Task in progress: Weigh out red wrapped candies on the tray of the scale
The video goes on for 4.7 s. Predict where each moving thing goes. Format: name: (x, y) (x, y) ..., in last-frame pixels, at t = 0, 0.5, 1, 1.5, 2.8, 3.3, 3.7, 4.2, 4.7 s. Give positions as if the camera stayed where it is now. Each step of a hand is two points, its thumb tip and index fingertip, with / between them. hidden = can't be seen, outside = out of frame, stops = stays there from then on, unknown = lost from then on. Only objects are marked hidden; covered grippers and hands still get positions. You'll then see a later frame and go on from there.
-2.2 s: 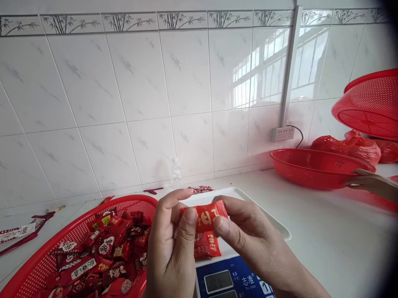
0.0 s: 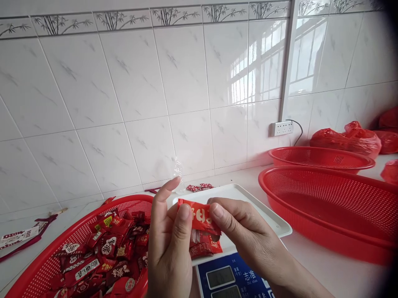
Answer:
red candy with gold lettering: (199, 215) (203, 219) (209, 220) (238, 181) (212, 249) (212, 249) (212, 249) hidden hidden
long red snack packet: (205, 246) (205, 246) (205, 246) (205, 246) (196, 232) (267, 190) hidden hidden hidden
handful of dark red candies: hidden hidden hidden (190, 231) (190, 231) (190, 231) (190, 231) (179, 234) (192, 228)
left hand: (181, 197)/(174, 178) (178, 204)/(166, 185) (185, 210)/(174, 189) (133, 224)/(124, 196) (86, 241)/(90, 207) (63, 250)/(72, 214) unknown
right hand: (206, 205)/(215, 239) (196, 239)/(210, 241) (198, 230)/(214, 242) (234, 181)/(233, 187) (203, 232)/(204, 217) (275, 181)/(278, 186) (231, 209)/(227, 194) (175, 252)/(170, 221) (184, 227)/(185, 217)

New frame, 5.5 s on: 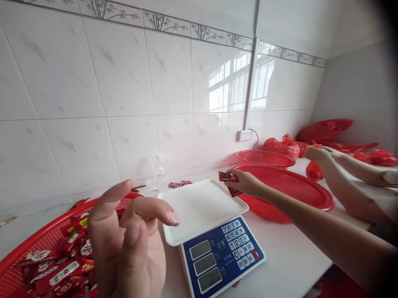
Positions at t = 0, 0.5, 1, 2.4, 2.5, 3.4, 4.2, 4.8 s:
handful of dark red candies: (230, 182) (257, 188) hidden hidden hidden (251, 190) stops
left hand: (136, 212)/(131, 182) (163, 215)/(156, 186) (204, 242)/(211, 240) (131, 247)/(125, 249) (127, 241)/(121, 243) (191, 221)/(195, 214) (191, 222)/(191, 216) (199, 220)/(199, 200)
right hand: (226, 183)/(225, 176) (251, 183)/(254, 186) (194, 228)/(189, 224) (198, 254)/(190, 257) (198, 250)/(191, 251) (203, 213)/(196, 215) (198, 219)/(194, 221) (201, 213)/(199, 220)

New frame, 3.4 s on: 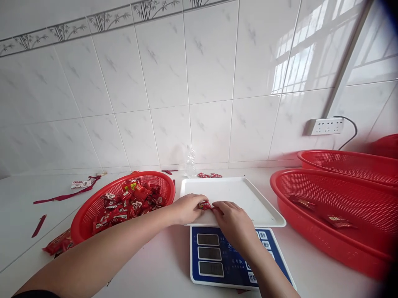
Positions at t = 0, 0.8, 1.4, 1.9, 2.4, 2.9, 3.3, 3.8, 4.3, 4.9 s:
red candy with cartoon face: (205, 205) (200, 205) (205, 203) (202, 203) (212, 218) (216, 231) (213, 234) (206, 231) (196, 226) (231, 189)
left hand: (203, 210)/(210, 205) (203, 211)/(205, 206) (207, 211)/(212, 193) (204, 207)/(202, 195) (204, 217)/(205, 203) (204, 228)/(209, 212) (200, 233)/(207, 213) (197, 247)/(195, 217) (187, 230)/(195, 220) (185, 220)/(187, 213)
right hand: (218, 207)/(211, 206) (210, 210)/(207, 211) (208, 205)/(208, 211) (205, 206)/(205, 211) (223, 221)/(224, 230) (230, 235)/(234, 243) (227, 234)/(230, 242) (213, 232)/(211, 229) (203, 231)/(203, 229) (236, 195)/(237, 202)

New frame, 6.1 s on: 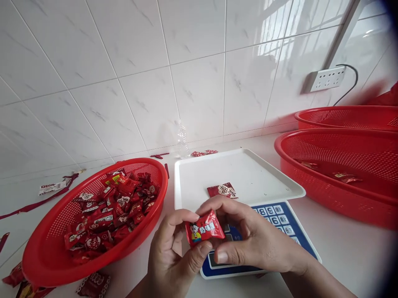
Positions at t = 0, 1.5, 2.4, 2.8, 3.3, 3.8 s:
red candy with cartoon face: (205, 228) (209, 233) (211, 232) (210, 233) (206, 234) (252, 159)
left hand: (209, 240)/(198, 221) (202, 238)/(203, 233) (198, 243)/(205, 245) (208, 253)/(194, 225) (204, 254)/(189, 228) (188, 222)/(177, 196)
right hand: (212, 259)/(199, 217) (212, 241)/(200, 227) (217, 255)/(207, 225) (215, 243)/(210, 221) (211, 243)/(202, 221) (270, 158)/(251, 160)

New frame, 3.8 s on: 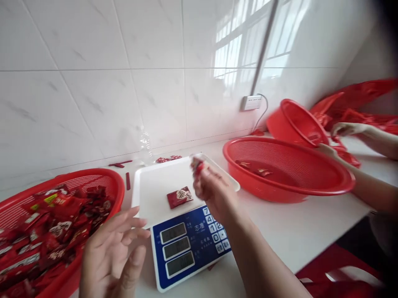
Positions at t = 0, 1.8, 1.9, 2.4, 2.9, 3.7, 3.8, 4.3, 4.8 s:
red candy with pale lettering: hidden hidden (91, 217) (138, 192) (161, 194) stops
small orange-red candy: hidden hidden hidden (122, 210) (146, 205) (157, 211) stops
long red and yellow snack packet: hidden hidden hidden hidden hidden hidden hidden (74, 214) (87, 184)
left hand: (137, 238)/(126, 212) (104, 234)/(104, 229) (93, 233)/(98, 221) (140, 199)/(142, 196) (156, 188)/(155, 180) (103, 211)/(101, 211) (95, 230)/(91, 230) (81, 215)/(80, 205) (77, 185)/(85, 170)
right hand: (209, 166)/(198, 167) (166, 219)/(164, 222) (166, 219)/(164, 222) (179, 195)/(175, 191) (180, 193)/(179, 185) (171, 198)/(169, 194) stops

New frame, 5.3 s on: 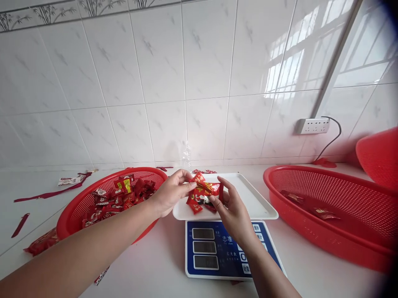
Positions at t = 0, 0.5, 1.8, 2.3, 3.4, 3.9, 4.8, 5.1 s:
long red and yellow snack packet: (207, 189) (232, 180) (214, 191) (213, 190) (213, 190) (213, 190) (213, 190) hidden
small red candy with gold print: (195, 178) (185, 187) (188, 199) (188, 201) (188, 201) (188, 201) hidden hidden
small red and white candy: hidden hidden hidden hidden hidden (137, 193) (206, 186) (219, 181)
left hand: (199, 184)/(192, 181) (191, 187)/(185, 186) (193, 199)/(194, 188) (134, 185)/(135, 181) (129, 184)/(129, 183) (146, 192)/(147, 186) (210, 181)/(211, 178) (211, 186)/(208, 179)
right hand: (212, 194)/(216, 178) (234, 184)/(246, 173) (210, 200)/(207, 197) (209, 200)/(207, 193) (210, 200)/(208, 193) (209, 200)/(207, 193) (208, 200)/(208, 192) (223, 189)/(222, 184)

